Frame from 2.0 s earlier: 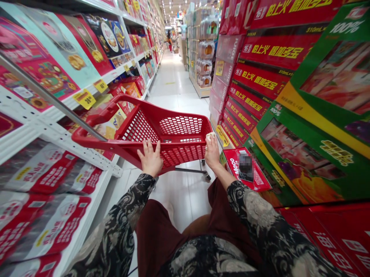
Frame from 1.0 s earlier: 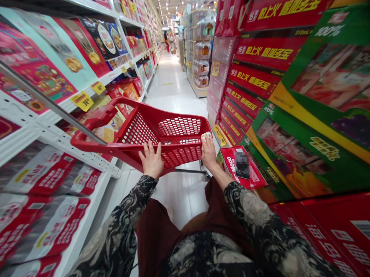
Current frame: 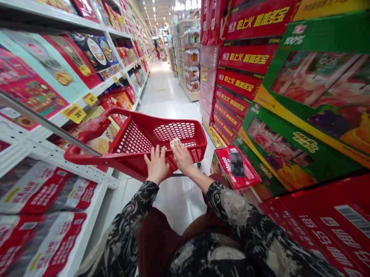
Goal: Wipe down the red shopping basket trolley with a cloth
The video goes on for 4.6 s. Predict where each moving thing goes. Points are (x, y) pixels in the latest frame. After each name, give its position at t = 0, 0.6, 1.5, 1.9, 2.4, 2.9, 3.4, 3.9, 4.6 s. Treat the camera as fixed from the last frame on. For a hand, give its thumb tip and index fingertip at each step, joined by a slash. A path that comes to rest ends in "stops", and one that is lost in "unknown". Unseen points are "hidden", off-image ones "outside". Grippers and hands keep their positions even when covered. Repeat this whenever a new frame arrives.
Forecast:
red shopping basket trolley: (153, 145) (152, 146) (162, 148) (161, 146) (162, 145) (167, 145) (172, 144) (175, 142) (177, 141)
small patterned white cloth: (175, 144) (181, 148) (154, 148) (148, 148) (146, 147) (141, 146) (146, 152) (30, 80) (106, 116)
left hand: (166, 161)/(164, 147) (182, 155)/(182, 144) (149, 152)/(156, 147) (145, 153)/(151, 146) (146, 153)/(150, 145) (143, 153)/(147, 145) (147, 161)/(153, 156) (48, 111)/(44, 85) (108, 138)/(116, 127)
right hand: (176, 156)/(170, 147) (191, 157)/(187, 146) (194, 158)/(184, 147) (194, 155)/(185, 143) (193, 149)/(188, 138) (184, 153)/(174, 142) (188, 149)/(180, 140) stops

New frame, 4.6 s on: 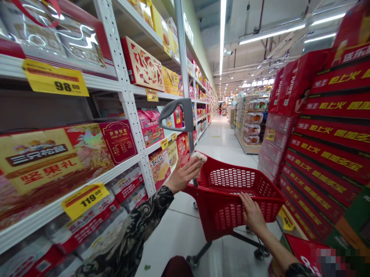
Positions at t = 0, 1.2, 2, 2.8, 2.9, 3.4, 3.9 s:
red shopping basket trolley: (234, 194) (232, 194) (223, 189) (226, 208) (227, 210) (231, 224) (231, 224)
small patterned white cloth: (199, 158) (198, 156) (199, 196) (196, 217) (195, 213) (204, 214) (205, 232)
left hand: (194, 173)/(202, 167) (194, 170)/(201, 163) (196, 208)/(204, 203) (189, 224)/(200, 216) (187, 222)/(198, 213) (197, 225)/(207, 212) (204, 231)/(204, 223)
right hand: (248, 208)/(238, 195) (212, 190)/(208, 174) (218, 210)/(213, 193) (224, 218)/(217, 199) (226, 222)/(218, 202) (213, 223)/(207, 213) (210, 230)/(208, 217)

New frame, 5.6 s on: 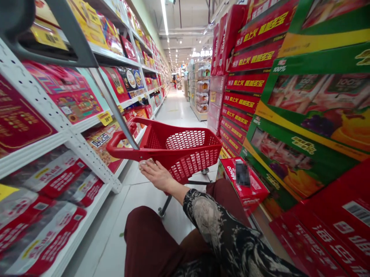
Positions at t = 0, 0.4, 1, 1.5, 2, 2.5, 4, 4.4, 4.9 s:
small patterned white cloth: (143, 164) (139, 153) (149, 173) (138, 158) (145, 160) (152, 169) (147, 162) (150, 167) (154, 170)
right hand: (149, 176)/(142, 172) (146, 165)/(136, 159) (154, 184)/(147, 180) (145, 169)/(136, 165) (150, 172)/(142, 167) (157, 179)/(150, 177) (152, 174)/(145, 170) (155, 175)/(148, 170) (160, 181)/(151, 177)

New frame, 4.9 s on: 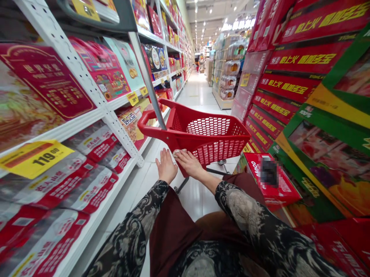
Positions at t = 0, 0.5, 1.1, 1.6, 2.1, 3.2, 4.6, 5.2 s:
small patterned white cloth: (177, 152) (172, 138) (180, 132) (188, 135) (191, 129) (196, 132) (207, 134) (207, 134)
left hand: (174, 165)/(168, 150) (175, 163)/(168, 147) (175, 159)/(167, 145) (181, 152)/(180, 137) (181, 146)/(181, 129) (179, 145)/(179, 132) (178, 144)/(178, 134) (197, 148)/(199, 136)
right hand: (182, 163)/(174, 158) (175, 150)/(168, 143) (183, 141)/(178, 133) (193, 143)/(187, 136) (190, 140)/(185, 132) (198, 142)/(192, 133) (206, 143)/(201, 135) (207, 141)/(203, 134)

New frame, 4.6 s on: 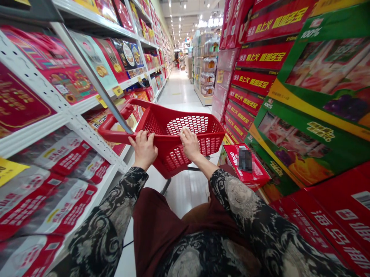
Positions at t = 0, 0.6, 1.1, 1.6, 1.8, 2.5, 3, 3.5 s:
red shopping basket trolley: (175, 137) (173, 134) (174, 131) (174, 127) (173, 126) (171, 125) (175, 126) (175, 125)
small patterned white cloth: (184, 132) (184, 131) (196, 130) (197, 127) (196, 128) (195, 125) stops
left hand: (154, 145)/(154, 134) (176, 146)/(176, 134) (175, 144)/(176, 133) (176, 141)/(176, 129) (176, 139)/(176, 127) (175, 136)/(175, 126) (180, 138)/(181, 127) (181, 138)/(181, 127)
right hand: (184, 141)/(179, 133) (185, 139)/(181, 132) (196, 139)/(190, 132) (196, 135)/(191, 129) (197, 134)/(192, 127) (194, 129)/(190, 126) (196, 132)/(191, 124) (193, 132)/(188, 125)

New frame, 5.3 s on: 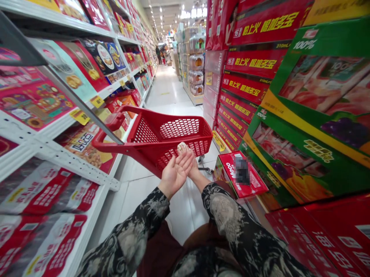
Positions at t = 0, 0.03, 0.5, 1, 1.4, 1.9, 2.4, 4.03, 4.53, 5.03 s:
small patterned white cloth: (182, 148) (182, 148) (169, 144) (168, 145) (167, 145) (188, 137) (171, 142) (177, 139) (176, 139) (171, 139)
left hand: (174, 155)/(186, 152) (173, 155)/(186, 152) (156, 144)/(151, 133) (144, 150)/(140, 138) (145, 152)/(142, 143) (147, 155)/(145, 143) (150, 157)/(147, 144) outside unknown

